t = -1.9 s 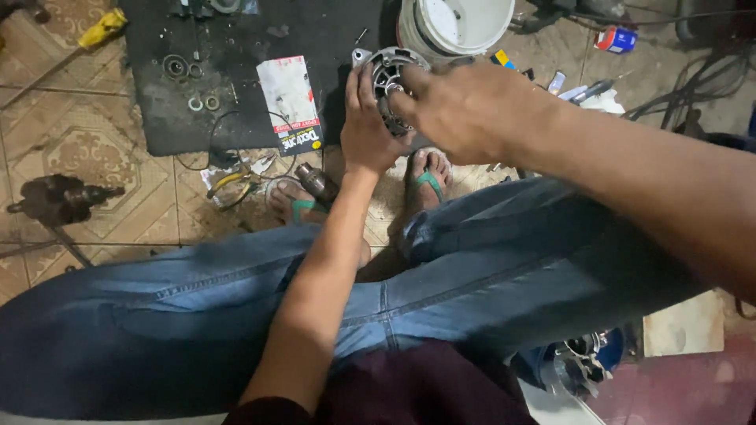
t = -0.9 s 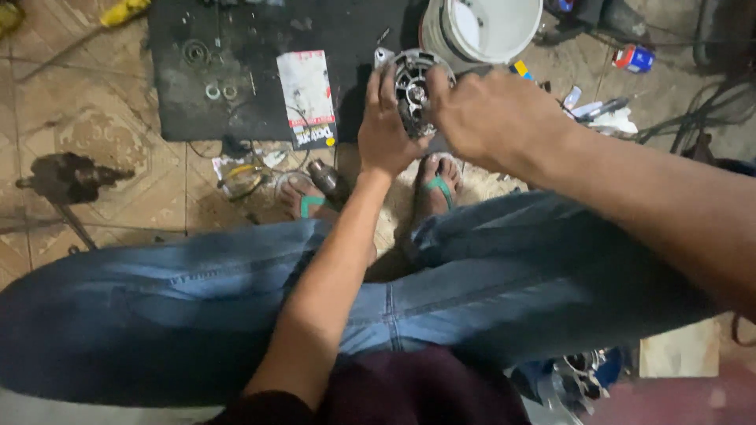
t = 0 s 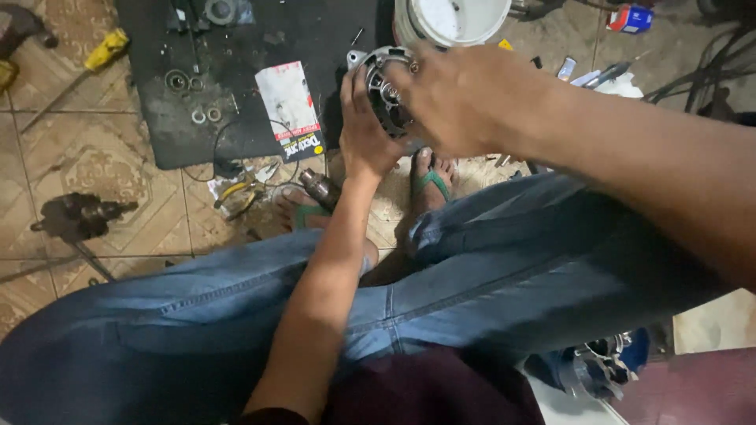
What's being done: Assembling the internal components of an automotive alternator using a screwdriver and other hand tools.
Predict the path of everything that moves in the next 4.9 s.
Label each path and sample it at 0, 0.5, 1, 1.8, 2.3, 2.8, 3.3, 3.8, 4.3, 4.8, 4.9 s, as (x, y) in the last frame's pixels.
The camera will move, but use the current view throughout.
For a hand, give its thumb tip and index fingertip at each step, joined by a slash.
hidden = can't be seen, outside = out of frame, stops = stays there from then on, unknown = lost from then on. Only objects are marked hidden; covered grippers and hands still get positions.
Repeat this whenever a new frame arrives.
silver alternator: (391, 89) (387, 90) (389, 90) (393, 94) (393, 94) (394, 79) (403, 90) (415, 88) (412, 109) (418, 102) (420, 98)
left hand: (415, 121)/(360, 70) (410, 125)/(358, 71) (419, 128)/(358, 71) (420, 131)/(362, 73) (412, 131)/(363, 72) (415, 124)/(363, 66) (411, 132)/(373, 68) (429, 130)/(377, 72) (419, 138)/(379, 75) (417, 135)/(385, 83) (420, 130)/(389, 87)
right hand: (417, 104)/(423, 70) (415, 111)/(421, 92) (404, 108)/(428, 82) (425, 115)/(436, 87) (437, 110)/(422, 99) (424, 114)/(438, 95) (431, 103)/(436, 100) (479, 125)/(464, 115) (447, 116)/(424, 106) (470, 120)/(447, 114) (472, 137)/(452, 126)

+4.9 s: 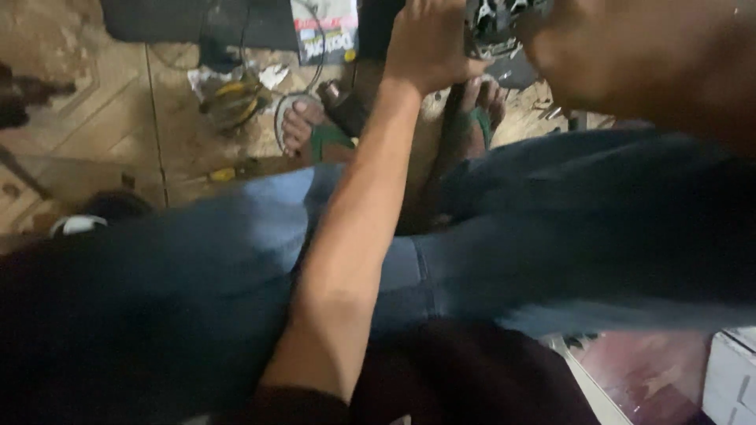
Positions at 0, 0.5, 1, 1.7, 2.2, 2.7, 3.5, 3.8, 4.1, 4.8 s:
silver alternator: (500, 17) (494, 18) (494, 23) (494, 21) (495, 21) (495, 15) (490, 18) (489, 14) (488, 19) outside
black and red screwdriver: hidden (528, 61) (595, 38) (587, 50) (570, 52) (588, 41) (580, 45) (572, 45) (575, 52) hidden
left hand: (481, 60)/outside (480, 71)/outside (477, 76)/outside (443, 67)/outside (472, 77)/outside (478, 77)/outside (472, 81)/outside (476, 83)/outside (473, 78)/outside (532, 59)/(539, 42)
right hand: (588, 85)/(563, 65) (569, 71)/(583, 67) (614, 57)/(589, 50) (619, 51)/(610, 44) (631, 49)/(605, 35) (625, 47)/outside (604, 51)/(639, 6) (602, 56)/outside (607, 45)/outside (588, 75)/(614, 5)

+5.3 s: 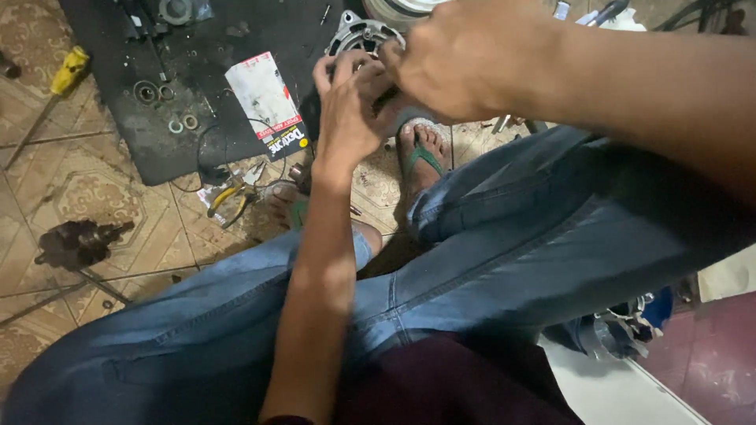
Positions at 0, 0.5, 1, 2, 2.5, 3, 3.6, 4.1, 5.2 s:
silver alternator: (367, 57) (360, 53) (371, 73) (377, 78) (394, 76) (383, 75) (370, 75) stops
black and red screwdriver: hidden hidden hidden hidden (391, 103) (392, 97) (393, 88) (537, 79) hidden
left hand: (396, 106)/(403, 82) (397, 100)/(397, 95) (399, 123)/(351, 34) (400, 126)/(340, 45) (413, 112)/(351, 58) unknown
right hand: (406, 83)/(400, 46) (417, 72)/(401, 47) (415, 77)/(403, 50) (439, 94)/(432, 76) (477, 98)/(444, 76) (456, 107)/(422, 100) (465, 103)/(462, 102) (560, 110)/(544, 92) (413, 98)/(420, 97)

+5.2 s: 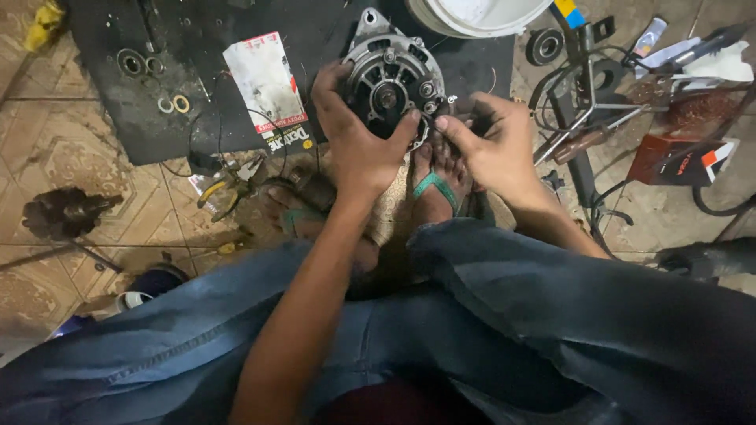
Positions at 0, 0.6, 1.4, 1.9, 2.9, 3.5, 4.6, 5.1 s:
left hand: (410, 112)/(348, 67) (416, 111)/(347, 70) (419, 103)/(342, 78) (419, 108)/(348, 73) (419, 111)/(357, 59) stops
right hand: (445, 123)/(453, 123) (442, 115)/(453, 111) (452, 109)/(453, 94) (451, 113)/(454, 101) (447, 122)/(459, 113) (448, 117)/(464, 120) (444, 127)/(449, 141) (489, 191)/(489, 176)

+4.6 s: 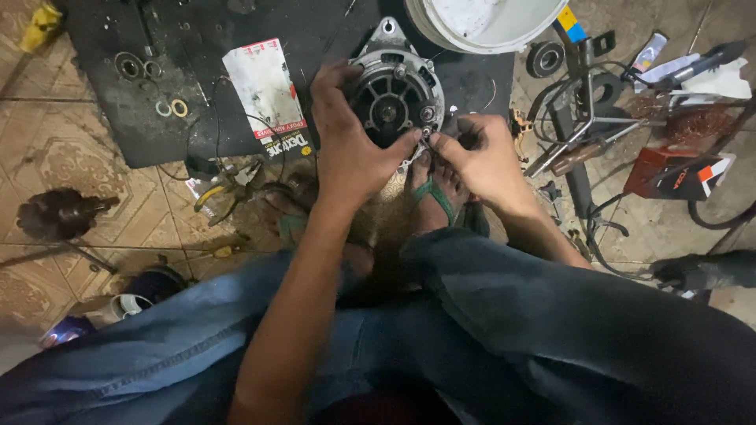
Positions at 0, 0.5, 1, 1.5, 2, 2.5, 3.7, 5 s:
silver alternator: (392, 97) (397, 95) (401, 97) (413, 95) (414, 89) (421, 87) (393, 110) (385, 123)
black and red screwdriver: (475, 213) (475, 192) (519, 177) (513, 162) (482, 158) (478, 149) (503, 171) (483, 179)
left hand: (413, 129)/(354, 70) (416, 134)/(355, 73) (417, 139)/(357, 73) (396, 131)/(369, 66) (416, 150)/(366, 70) (419, 149)/(365, 68) (432, 150)/(359, 61) (416, 145)/(359, 64)
right hand: (440, 141)/(445, 155) (485, 201)/(486, 186) (518, 207)/(518, 166) (553, 182)/(539, 162) (514, 173)/(502, 148) (524, 173)/(515, 150) (511, 196)/(520, 168) outside

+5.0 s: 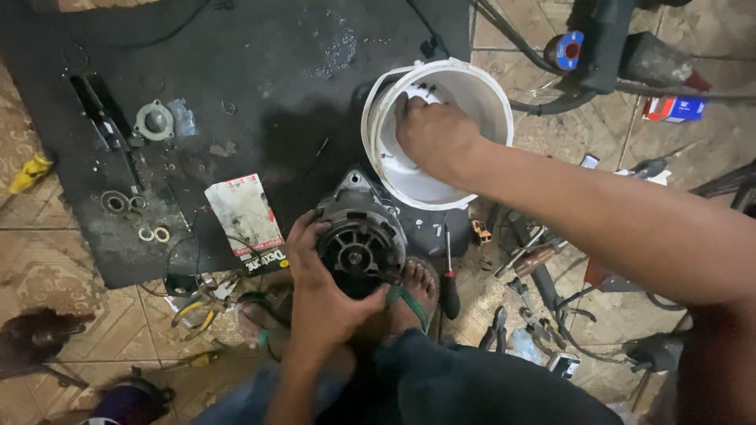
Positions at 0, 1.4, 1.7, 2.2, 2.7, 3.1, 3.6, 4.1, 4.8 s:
silver alternator: (359, 240) (363, 233) (393, 242) stops
small black alternator part: hidden (447, 156) (556, 187) (509, 220) (510, 217) (511, 212) (563, 244) (451, 278) (424, 254)
left hand: (384, 286)/(326, 222) (388, 286)/(328, 219) (387, 232)/(394, 192) (428, 96)/(430, 114) (451, 77)/(446, 92) (458, 91)/(449, 92) (434, 224)/(431, 206) (401, 261)/(398, 255) (389, 256)/(392, 256)
right hand: (415, 126)/(418, 111) (456, 169)/(458, 142) (522, 191)/(533, 182) (485, 210)/(489, 205) (487, 207)/(489, 202) (486, 206)/(498, 198) (527, 229)/(540, 221) (422, 275)/(435, 271) (414, 265)/(428, 266)

